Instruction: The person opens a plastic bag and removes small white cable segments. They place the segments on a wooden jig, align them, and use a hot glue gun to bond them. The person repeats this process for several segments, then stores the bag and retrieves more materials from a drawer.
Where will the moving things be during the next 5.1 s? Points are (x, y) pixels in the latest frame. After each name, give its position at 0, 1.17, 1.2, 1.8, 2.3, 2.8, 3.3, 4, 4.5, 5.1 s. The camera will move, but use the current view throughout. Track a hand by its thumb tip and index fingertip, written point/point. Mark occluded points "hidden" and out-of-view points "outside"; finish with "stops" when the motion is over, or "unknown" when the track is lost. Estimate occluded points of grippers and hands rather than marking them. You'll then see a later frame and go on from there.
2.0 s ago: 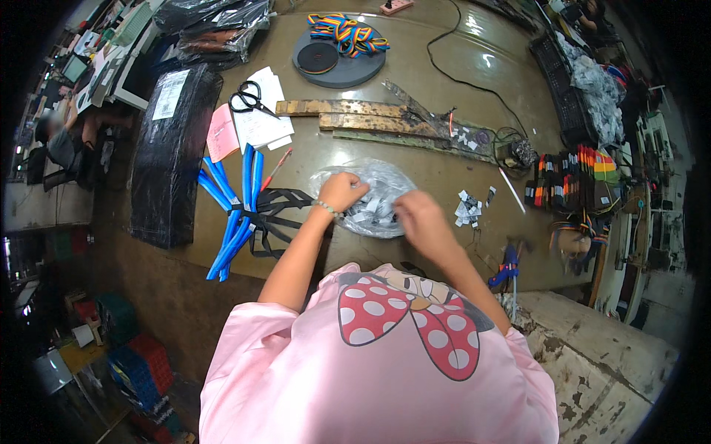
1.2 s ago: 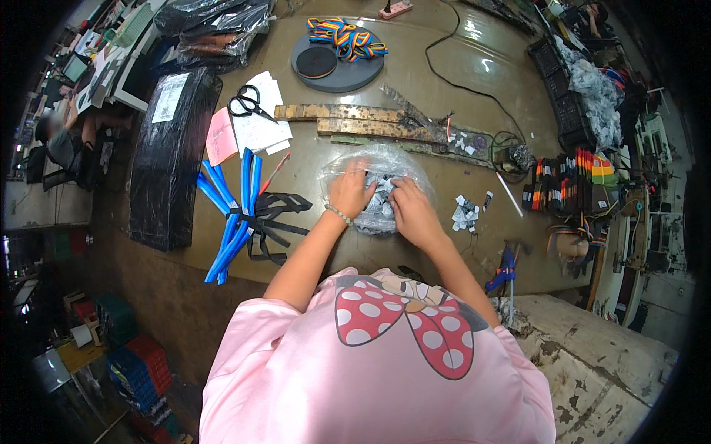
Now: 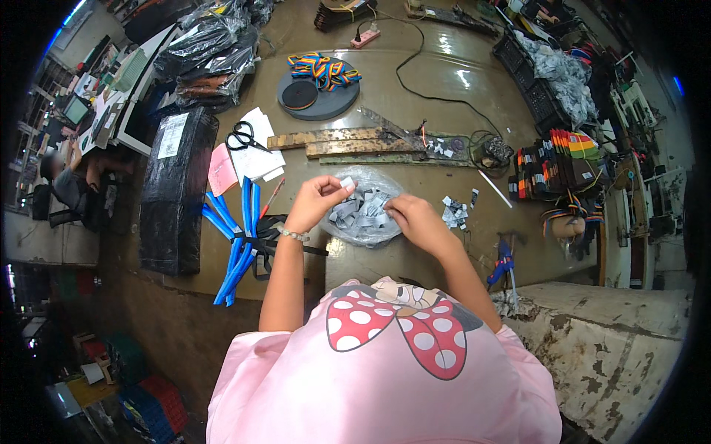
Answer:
clear plastic bag of labels: (363, 206) (366, 220) (367, 221) (364, 232) stops
white printed label strip: (348, 184) (449, 156) (442, 161) (426, 192) (423, 200) (420, 198) (423, 181) (418, 146) (412, 151) (419, 143)
left hand: (348, 188)/(345, 191) (378, 220)/(368, 211) (376, 220)/(366, 210) (422, 199)/(422, 191) (414, 205)/(407, 207) (411, 207)/(402, 203) (425, 180)/(421, 179) (415, 142)/(411, 144) (407, 148)/(403, 151) (407, 140)/(404, 143)
right hand: (392, 213)/(389, 208) (467, 148)/(465, 143) (460, 150)/(459, 145) (447, 188)/(440, 185) (440, 201)/(433, 195) (441, 198)/(437, 193) (437, 182)/(431, 181) (426, 145)/(424, 147) (422, 151)/(420, 150) (437, 139)/(434, 142)

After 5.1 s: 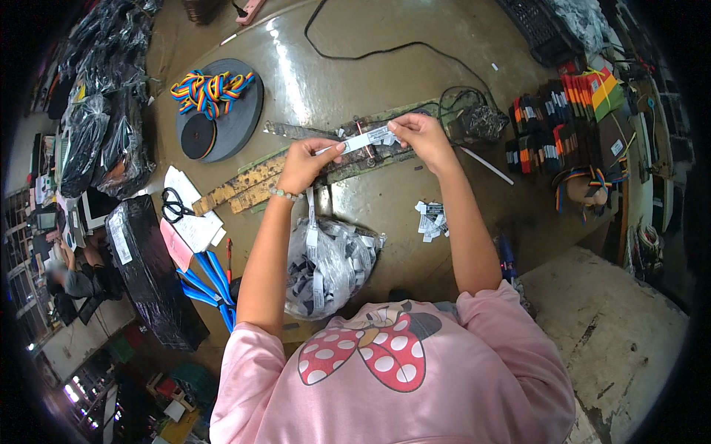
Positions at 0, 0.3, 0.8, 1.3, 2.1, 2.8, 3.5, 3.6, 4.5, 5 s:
clear plastic bag of labels: (331, 264) (331, 264) (331, 264) (331, 264) (331, 264) (331, 264) (331, 264) (331, 264) (316, 248) (292, 285)
left hand: (342, 147)/(342, 147) (343, 146)/(343, 146) (338, 144)/(339, 144) (348, 144)/(348, 144) (355, 143)/(355, 142) (353, 149)/(353, 146) (357, 145)/(355, 144) (352, 145)/(350, 143) (270, 265)/(265, 258) (343, 387)/(322, 368)
right hand: (387, 126)/(386, 127) (389, 127)/(389, 129) (406, 114)/(403, 120) (369, 136)/(368, 139) (375, 128)/(375, 131) (387, 132)/(387, 137) (387, 133)/(388, 140) (396, 139)/(398, 144) (340, 241)/(339, 224) (297, 307)/(292, 274)

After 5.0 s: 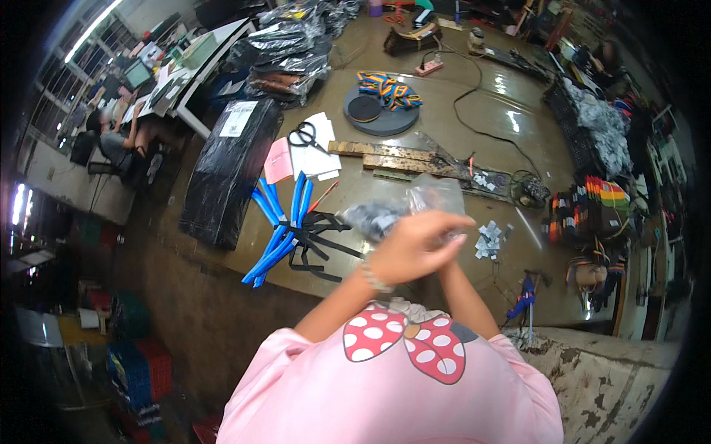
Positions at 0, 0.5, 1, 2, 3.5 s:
clear plastic bag of labels: (398, 213) (419, 305) (479, 279) (472, 260) (432, 268)
left hand: (452, 246)/(452, 213) (390, 294)/(399, 222) (422, 276)/(434, 254) (418, 233)/(421, 229) (416, 259)/(424, 238)
right hand: (404, 218)/(417, 193) (369, 299)/(373, 269) (446, 254)/(482, 205) (444, 253)/(437, 245) (424, 276)/(425, 268)

